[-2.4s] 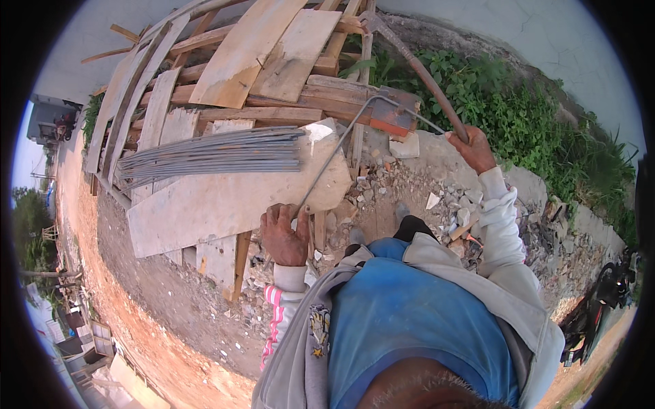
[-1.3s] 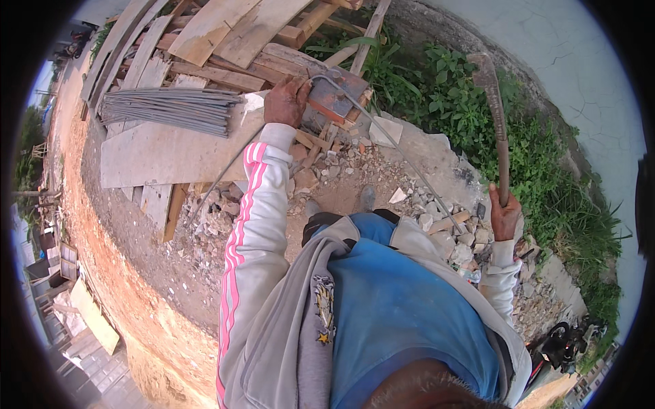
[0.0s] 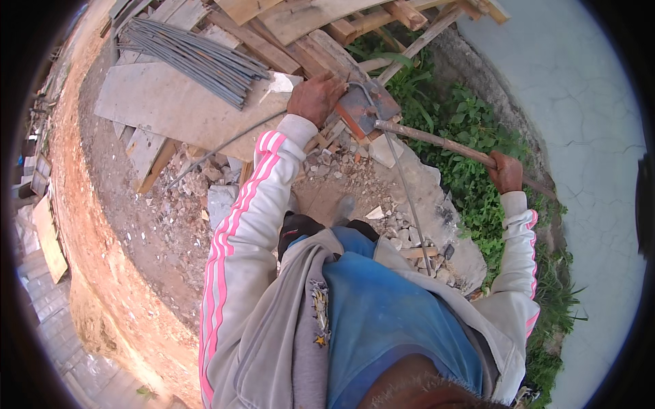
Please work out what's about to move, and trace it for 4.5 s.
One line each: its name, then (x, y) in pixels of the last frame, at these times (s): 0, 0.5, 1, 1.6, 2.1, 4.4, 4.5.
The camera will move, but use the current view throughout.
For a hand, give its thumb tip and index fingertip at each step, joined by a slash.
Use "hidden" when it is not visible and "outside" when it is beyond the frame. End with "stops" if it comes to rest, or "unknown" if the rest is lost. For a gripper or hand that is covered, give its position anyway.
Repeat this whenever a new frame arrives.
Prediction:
bent gray rebar rod: (356, 84) (357, 83) (359, 86) (361, 94) (348, 91) (329, 84) (329, 84)
long rusty rebar bending lever: (466, 152) (460, 150) (449, 194) (410, 229) (401, 249) (370, 253) (373, 253)
left hand: (344, 89)/(340, 83) (343, 87)/(340, 81) (351, 86)/(349, 80) (359, 92)/(355, 79) (274, 212)/(279, 174) (243, 180)/(247, 170) (245, 182)/(248, 172)
right hand: (487, 159)/(493, 158) (515, 181)/(522, 186) (474, 272)/(477, 275) (388, 309)/(397, 319) (388, 306)/(396, 311) (334, 309)/(342, 323) (338, 310)/(345, 323)

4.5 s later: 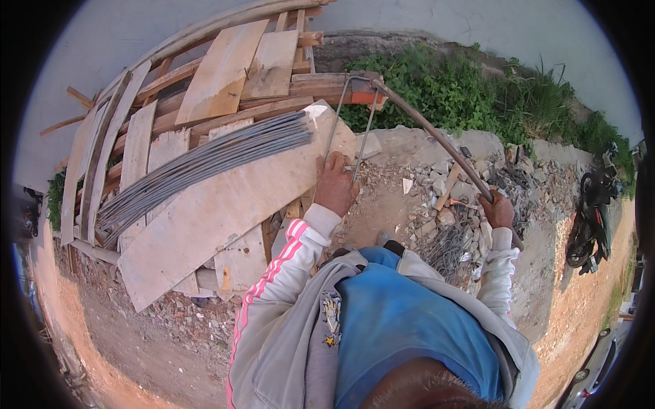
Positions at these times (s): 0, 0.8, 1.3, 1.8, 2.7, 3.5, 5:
bent gray rebar rod: (351, 78) (384, 77) (315, 87) (319, 66) (313, 82) (326, 92) (320, 89)
long rusty rebar bending lever: (450, 149) (411, 107) (449, 83) (366, 54) (336, 64) (432, 96) (418, 84)
left hand: (356, 186)/(351, 178) (363, 153)/(374, 161) (311, 87)/(318, 84) (266, 76)/(270, 82) (306, 86)/(274, 80) (310, 87)/(269, 79) (311, 85)/(270, 75)
right hand: (479, 196)/(489, 201) (377, 156)/(367, 152) (417, 135)/(406, 136) (425, 87)/(429, 91) (391, 95)/(397, 99) (465, 102)/(470, 101) (442, 66)/(451, 66)

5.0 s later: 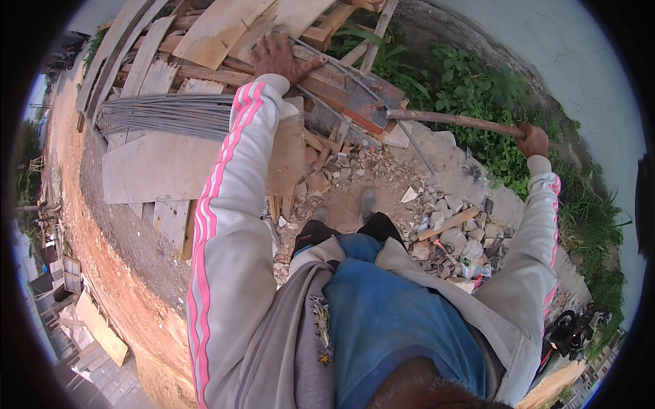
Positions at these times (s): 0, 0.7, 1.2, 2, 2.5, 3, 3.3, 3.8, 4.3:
bent gray rebar rod: (338, 67) (343, 60) hidden hidden (350, 62) stops
long rusty rebar bending lever: (471, 123) (455, 211) (459, 209) (437, 233) (445, 224) (444, 229) (430, 240) (407, 250) (439, 191)
right hand: (514, 126)/(523, 133) (463, 255)/(471, 264) (463, 246)/(474, 257) (432, 265)/(441, 281) (442, 257)/(451, 270) (442, 261)/(450, 276) (424, 270)/(433, 287) (395, 276)/(402, 293) (390, 227)/(389, 235)

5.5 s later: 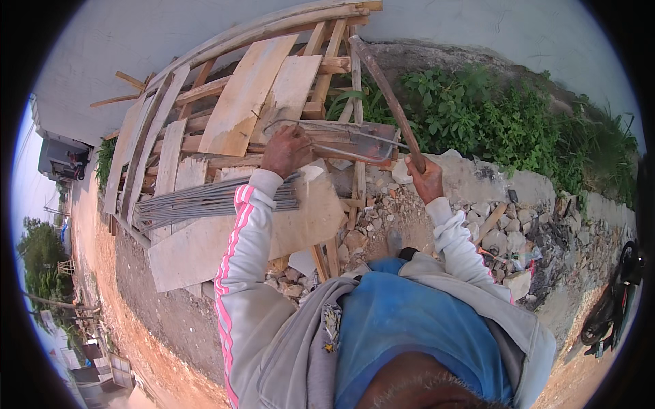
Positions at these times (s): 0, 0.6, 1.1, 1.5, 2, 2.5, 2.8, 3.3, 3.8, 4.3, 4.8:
bent gray rebar rod: (333, 127) (332, 127) (330, 130) (335, 127) (337, 128) (336, 130) (334, 132) (334, 125) (337, 113) stops
long rusty rebar bending lever: (397, 110) (401, 98) (426, 122) (455, 158) (476, 136) (462, 118) (460, 122) (482, 161) (480, 173) (448, 226) (450, 195)
left hand: (309, 150)/(311, 143) (286, 141)/(275, 134) (265, 137)/(264, 138) (270, 126)/(264, 127) (270, 128)/(264, 128) (269, 130)/(264, 130) (268, 129)/(262, 131) (269, 126)/(264, 126) (274, 121)/(268, 117) stops
right hand: (407, 160)/(409, 160) (415, 150)/(421, 152) (445, 180)/(453, 184) (478, 183)/(490, 190) (493, 138)/(497, 133) (474, 105)/(479, 102) (474, 107)/(478, 104) (494, 162)/(497, 159) (488, 182)/(493, 185) (441, 248)/(452, 253) (466, 231)/(475, 235)

